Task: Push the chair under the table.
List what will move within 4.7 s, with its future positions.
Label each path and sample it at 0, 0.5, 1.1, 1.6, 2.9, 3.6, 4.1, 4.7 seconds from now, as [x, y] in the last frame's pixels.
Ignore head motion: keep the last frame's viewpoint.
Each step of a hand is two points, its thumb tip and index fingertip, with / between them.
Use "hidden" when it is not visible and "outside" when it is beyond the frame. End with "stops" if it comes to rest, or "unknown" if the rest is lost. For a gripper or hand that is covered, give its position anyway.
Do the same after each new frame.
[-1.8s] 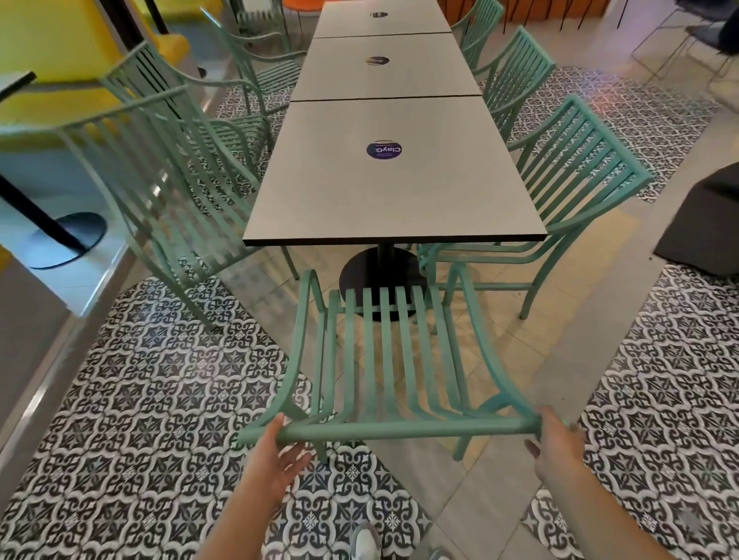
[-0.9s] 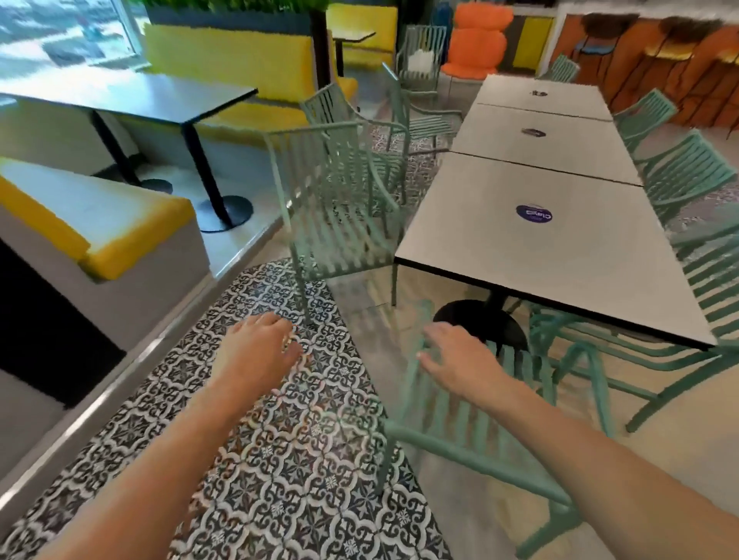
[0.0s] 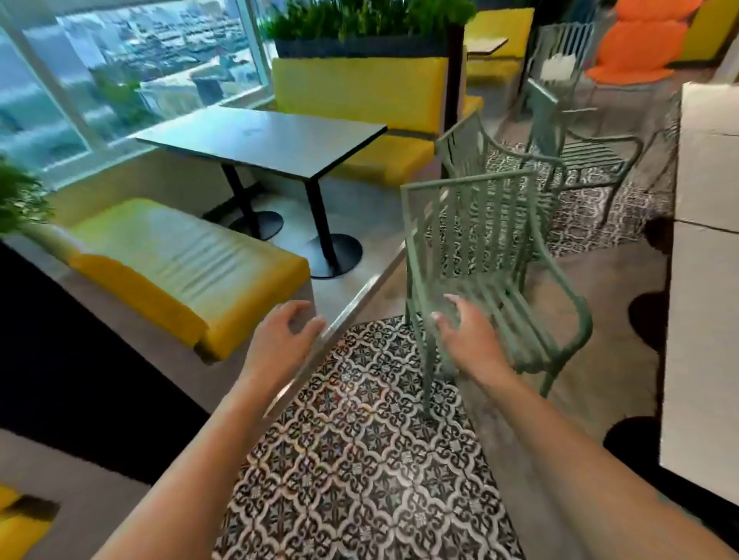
green slatted armchair: [487, 283] [487, 283] [487, 283] [485, 285] [470, 304] [457, 298] [451, 310] [450, 312]
left hand: [322, 315]/[312, 304] [329, 202]/[327, 202] [385, 143]/[387, 148] [426, 139]/[430, 142] [452, 191]/[466, 198] [435, 207]/[444, 214] [413, 224]/[422, 228] [446, 213]/[444, 217]
right hand: [433, 311]/[444, 292] [412, 205]/[421, 208] [428, 167]/[436, 174] [436, 176]/[451, 186] [409, 219]/[433, 212] [404, 222]/[414, 225] [386, 243]/[399, 248] [368, 289]/[370, 289]

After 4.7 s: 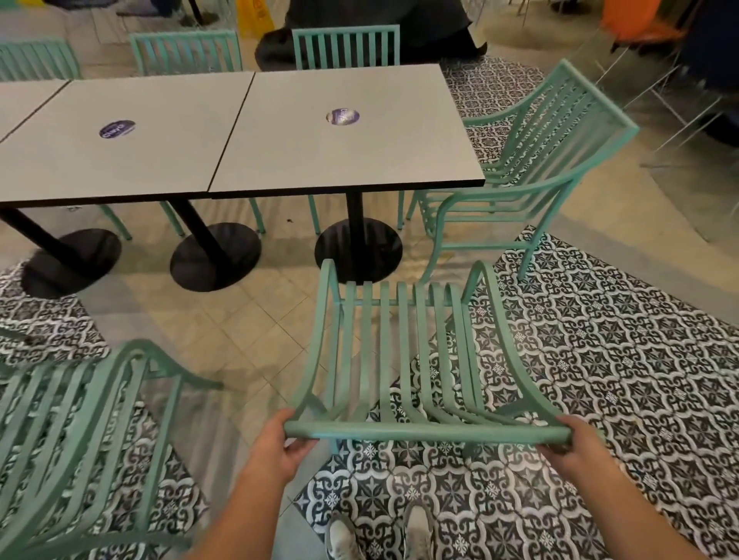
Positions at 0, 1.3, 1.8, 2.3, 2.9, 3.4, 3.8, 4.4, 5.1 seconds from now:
green slatted armchair: [404, 369] [346, 356] [352, 334] [358, 313] [356, 301] [360, 296] [350, 287] stops
left hand: [300, 408]/[301, 415] [211, 401]/[217, 399] [231, 354]/[231, 353] [253, 312]/[253, 315] [248, 285]/[246, 292] [250, 273]/[250, 282] [215, 287]/[228, 306] [131, 348]/[126, 342] outside
right hand: [553, 418]/[545, 420] [450, 381]/[450, 382] [445, 330]/[447, 335] [451, 303]/[449, 304] [436, 273]/[436, 279] [432, 261]/[431, 264] [446, 284]/[432, 296] [247, 311]/[250, 303] outside

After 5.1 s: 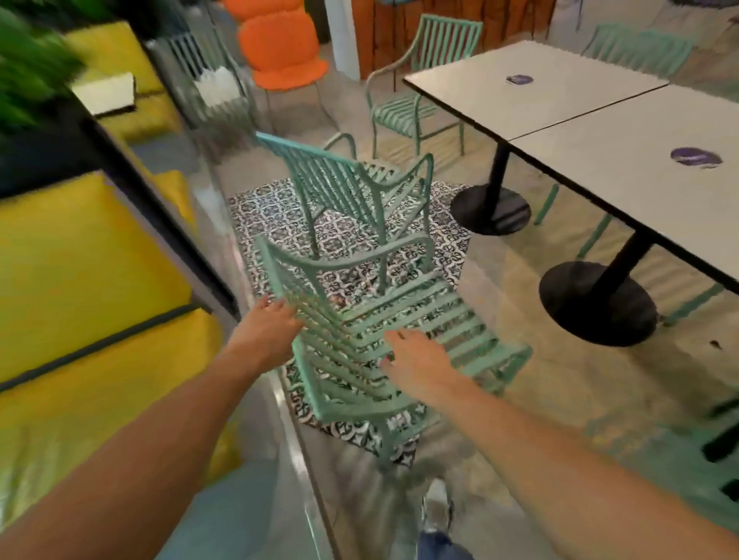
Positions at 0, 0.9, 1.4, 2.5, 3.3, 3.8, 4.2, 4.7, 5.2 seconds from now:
green slatted armchair: [375, 341] [365, 318] [365, 315] [417, 302] [433, 291] [442, 285] [473, 270] [477, 263] [485, 254]
left hand: [285, 336]/[298, 319] [268, 280]/[284, 272] [284, 270]/[297, 275] [329, 242]/[316, 242] unknown
right hand: [380, 354]/[385, 331] [277, 317]/[295, 293] [299, 312]/[306, 297] [395, 290]/[416, 297] unknown

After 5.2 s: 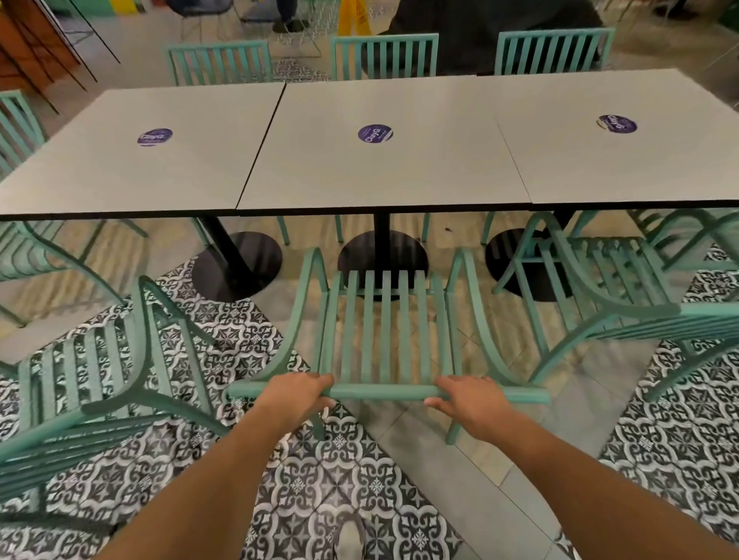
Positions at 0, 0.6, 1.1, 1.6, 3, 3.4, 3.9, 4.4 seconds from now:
green slatted armchair: [385, 344] [371, 301] [375, 281] [376, 272] hidden [242, 302] stops
green slatted armchair: [81, 404] [81, 404] [81, 404] [81, 404] [81, 404] [91, 416] [97, 416] [124, 416]
left hand: [335, 396]/[325, 390] [338, 335]/[328, 329] [343, 310]/[334, 306] [298, 291]/[285, 275] outside outside outside outside
right hand: [428, 397]/[436, 388] [419, 333]/[434, 330] [419, 304]/[433, 305] [382, 289]/[395, 279] [21, 418]/[46, 439] [45, 460]/[72, 432] unknown

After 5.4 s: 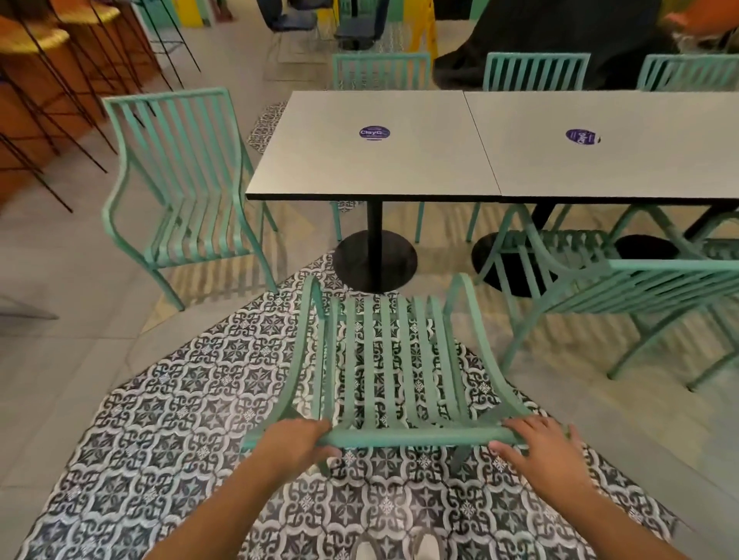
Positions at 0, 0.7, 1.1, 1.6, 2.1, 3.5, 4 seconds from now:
green slatted armchair: [383, 375] [374, 368] [370, 342] [374, 303] [369, 272] [366, 236] [357, 227]
left hand: [339, 446]/[332, 437] [318, 425]/[306, 419] [313, 388]/[300, 389] [319, 337]/[309, 337] [319, 296]/[311, 299] [333, 260]/[325, 261] [266, 226]/[260, 233]
right hand: [490, 439]/[497, 421] [456, 420]/[468, 435] [439, 387]/[449, 381] [432, 324]/[444, 328] [425, 287]/[433, 291] [428, 258]/[441, 260] [365, 235]/[374, 232]

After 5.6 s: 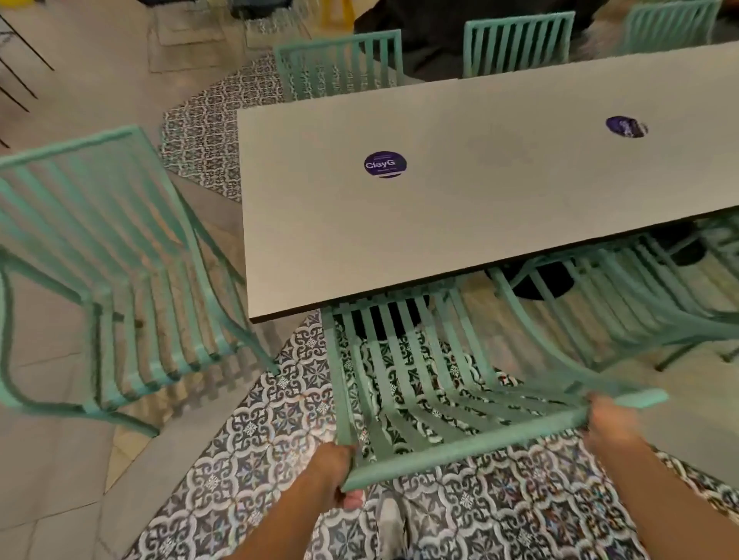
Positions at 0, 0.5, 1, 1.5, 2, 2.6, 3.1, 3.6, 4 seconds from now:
green slatted armchair: [427, 387] [425, 382] [400, 389] [400, 389] hidden hidden hidden hidden hidden
green slatted armchair: [133, 289] [133, 289] [133, 289] [133, 289] [133, 289] [133, 289] [133, 289] [156, 245] [160, 274]
left hand: [349, 455]/[353, 464] [350, 441]/[349, 454] [229, 396]/[229, 402] outside outside outside outside outside outside
right hand: [587, 392]/[603, 406] [578, 380]/[583, 383] [356, 351]/[363, 342] [39, 385]/[70, 354] outside outside outside outside outside/[5, 186]

